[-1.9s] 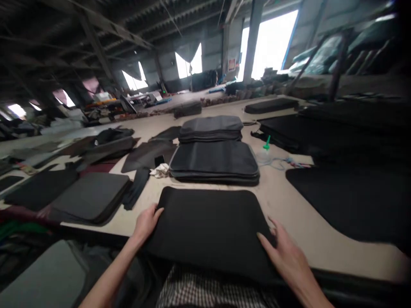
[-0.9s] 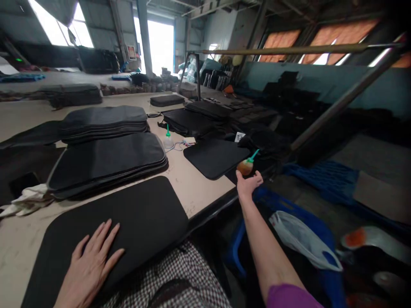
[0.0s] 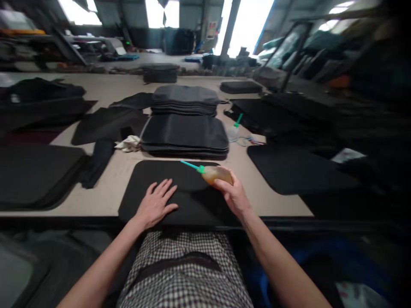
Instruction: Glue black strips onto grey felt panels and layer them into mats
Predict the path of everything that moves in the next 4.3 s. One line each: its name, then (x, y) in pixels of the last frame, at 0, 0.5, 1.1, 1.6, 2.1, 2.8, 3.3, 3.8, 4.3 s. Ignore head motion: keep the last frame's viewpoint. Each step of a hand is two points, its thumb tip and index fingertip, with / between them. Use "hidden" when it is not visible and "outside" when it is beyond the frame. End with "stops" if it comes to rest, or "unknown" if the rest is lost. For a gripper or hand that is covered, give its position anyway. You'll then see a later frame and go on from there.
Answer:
amber glue bottle with green nozzle: (216, 175) (179, 183) (132, 193) (142, 168) (185, 164) (252, 187) (277, 247) (220, 241) (162, 223)
left hand: (175, 206)/(176, 188) (178, 211)/(173, 190) (171, 205)/(171, 189) (175, 208)/(172, 189) (176, 207)/(174, 188) (177, 208)/(177, 189) (177, 208)/(177, 190) (167, 198)/(170, 183) (152, 182)/(163, 176)

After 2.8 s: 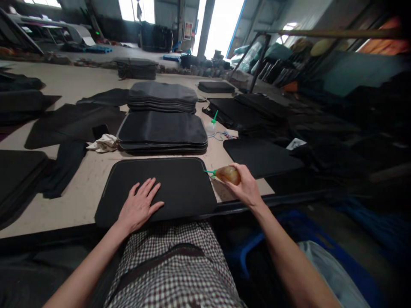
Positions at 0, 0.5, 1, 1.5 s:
amber glue bottle with green nozzle: (228, 175) (249, 223) (203, 226) (145, 219)
left hand: (162, 203)/(161, 185) (161, 203)/(161, 185) (150, 194)/(153, 180) (133, 179)/(145, 173)
right hand: (224, 178)/(228, 167) (245, 227)/(252, 213) (201, 232)/(207, 215) (142, 226)/(145, 209)

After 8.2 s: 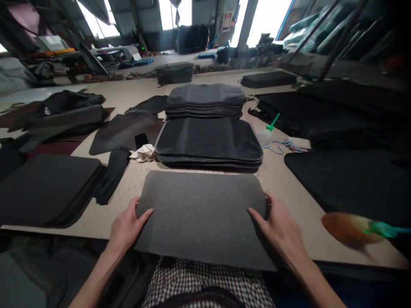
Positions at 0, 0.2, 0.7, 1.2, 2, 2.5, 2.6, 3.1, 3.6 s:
left hand: (149, 209)/(140, 200) (147, 207)/(135, 194) (140, 206)/(136, 194) (142, 210)/(137, 196) (200, 250)/(189, 214) (176, 219)/(173, 198) (176, 214)/(173, 194) (176, 215)/(174, 195) (177, 221)/(176, 201)
right hand: (253, 206)/(263, 193) (247, 215)/(244, 201) (237, 227)/(235, 211) (236, 230)/(235, 213) (233, 223)/(233, 205) (236, 218)/(234, 205) (237, 217)/(234, 206) (191, 228)/(202, 206) (257, 254)/(263, 233)

